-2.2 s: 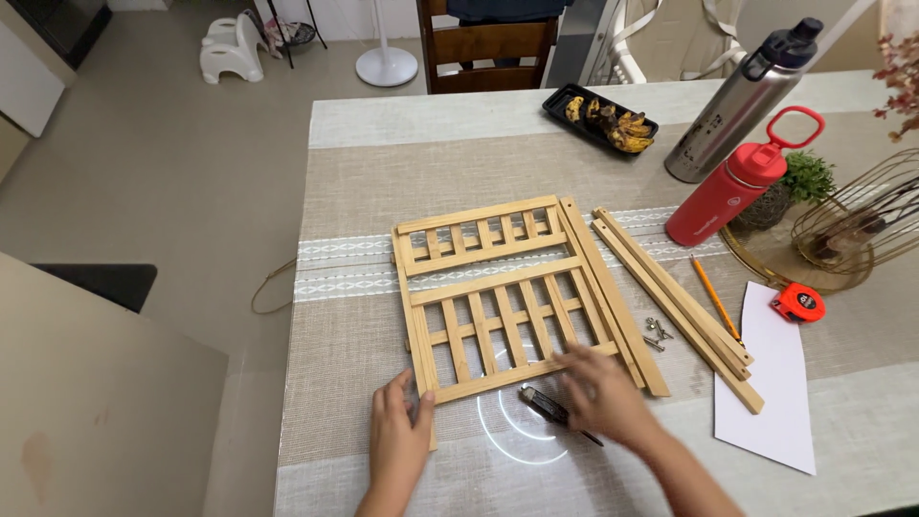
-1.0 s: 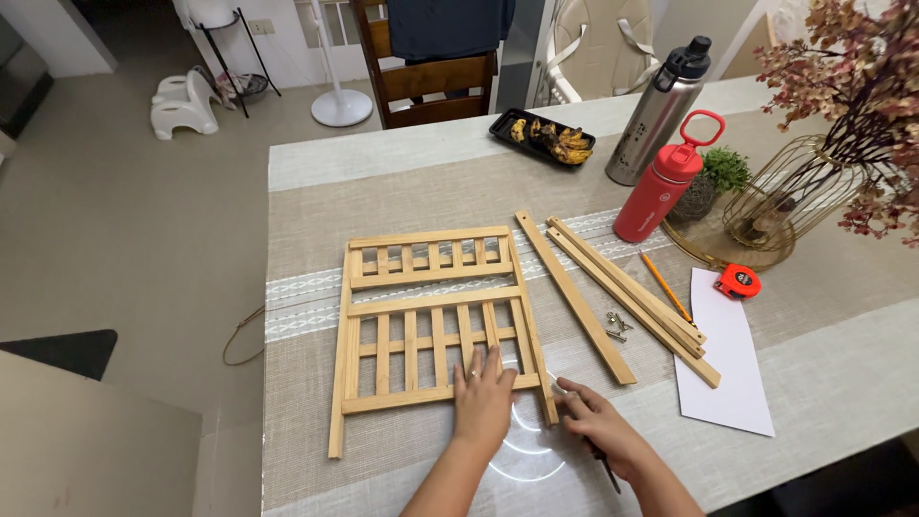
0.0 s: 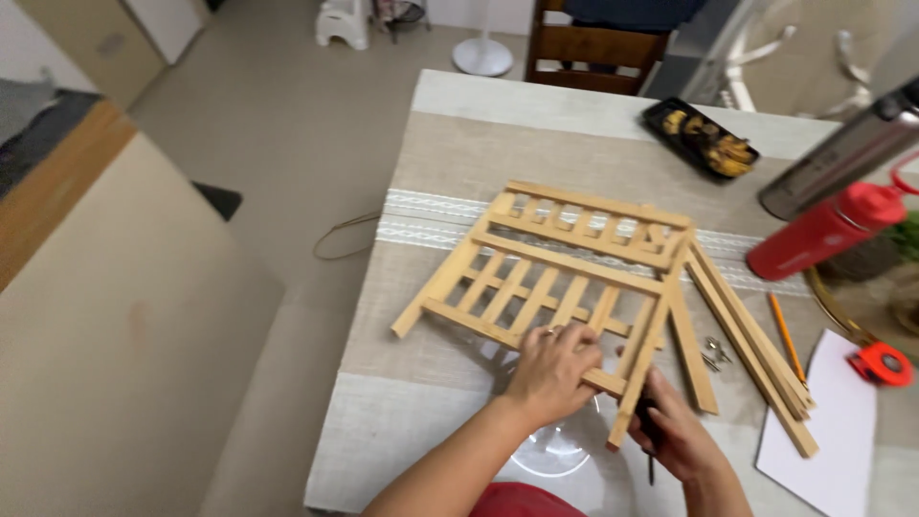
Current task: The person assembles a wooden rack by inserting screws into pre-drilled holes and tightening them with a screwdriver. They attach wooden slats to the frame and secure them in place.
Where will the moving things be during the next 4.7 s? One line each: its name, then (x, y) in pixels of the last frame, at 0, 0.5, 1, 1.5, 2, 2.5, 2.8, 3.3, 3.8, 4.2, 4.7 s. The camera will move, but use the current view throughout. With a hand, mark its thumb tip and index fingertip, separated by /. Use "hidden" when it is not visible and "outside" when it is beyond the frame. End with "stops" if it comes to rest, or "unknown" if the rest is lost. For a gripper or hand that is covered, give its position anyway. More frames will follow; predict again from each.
slatted wooden rack frame: (553, 280) (582, 243) (566, 207) (559, 254) (590, 225) (623, 230) (633, 237) (611, 232) (624, 244) (623, 243) (648, 240)
dark-handled screwdriver: (648, 428) (629, 358) (672, 177) (582, 175) (586, 185) (586, 232) (590, 225) (602, 240) (606, 220) (635, 217) (601, 230)
left hand: (596, 388)/(597, 365) (557, 314)/(557, 265) (558, 279)/(531, 236) (554, 265)/(542, 256) (592, 258)/(580, 230) (602, 280)/(587, 278) (602, 288)/(595, 271) (599, 272)/(583, 261) (602, 276)/(597, 259) (601, 277)/(590, 262) (597, 284)/(585, 255)
right hand: (657, 378)/(624, 361) (631, 332)/(615, 294) (671, 128)/(696, 108) (576, 124)/(609, 100) (566, 152)/(582, 139) (599, 132)/(609, 196) (614, 144)/(586, 191) (685, 148)/(678, 245) (655, 64)/(629, 187) (796, 64)/(650, 223) (610, 155)/(591, 211)

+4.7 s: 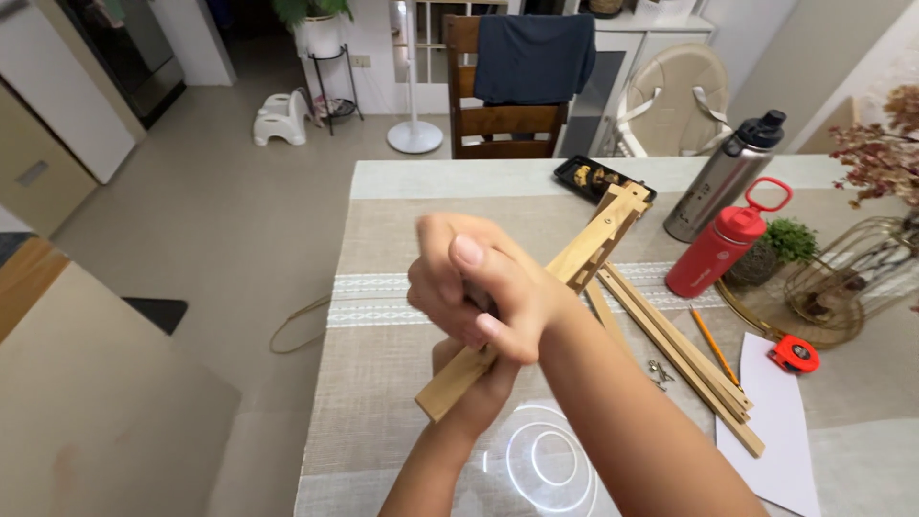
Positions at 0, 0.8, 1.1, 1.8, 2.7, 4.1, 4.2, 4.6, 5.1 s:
slatted wooden rack frame: (553, 287) (551, 289) (550, 303) (556, 309) (528, 298) (513, 326) (517, 322) (512, 315) (497, 323)
dark-handled screwdriver: (478, 304) (463, 297) (493, 300) (497, 302) (483, 295) (483, 292) (487, 293) (484, 290) (461, 241)
left hand: (521, 334)/(508, 309) (504, 329)/(489, 307) (520, 344)/(515, 331) (530, 347)/(523, 332) (513, 324)/(511, 316) (510, 323)/(514, 312) (511, 322)/(514, 312) (505, 323)/(506, 310) (472, 291)/(475, 286)
right hand: (459, 258)/(467, 292) (460, 208)/(448, 251) (522, 179)/(460, 259) (484, 214)/(490, 247) (486, 196)/(494, 255) (469, 234)/(494, 244) (480, 249)/(510, 240) (493, 295)/(481, 263) (452, 246)/(436, 172)

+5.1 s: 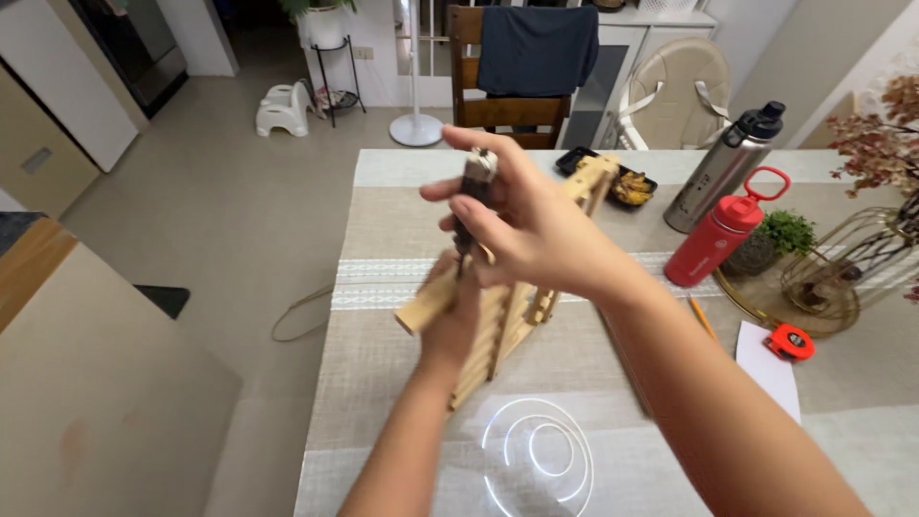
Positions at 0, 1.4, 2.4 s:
slatted wooden rack frame: (503, 294) (492, 273) (483, 270)
dark-handled screwdriver: (471, 204) (496, 205) (570, 347)
left hand: (479, 262)/(481, 259) (431, 255)/(457, 231) (434, 254)/(439, 246)
right hand: (463, 208)/(448, 137) (516, 183)/(503, 169) (571, 352)/(579, 345)

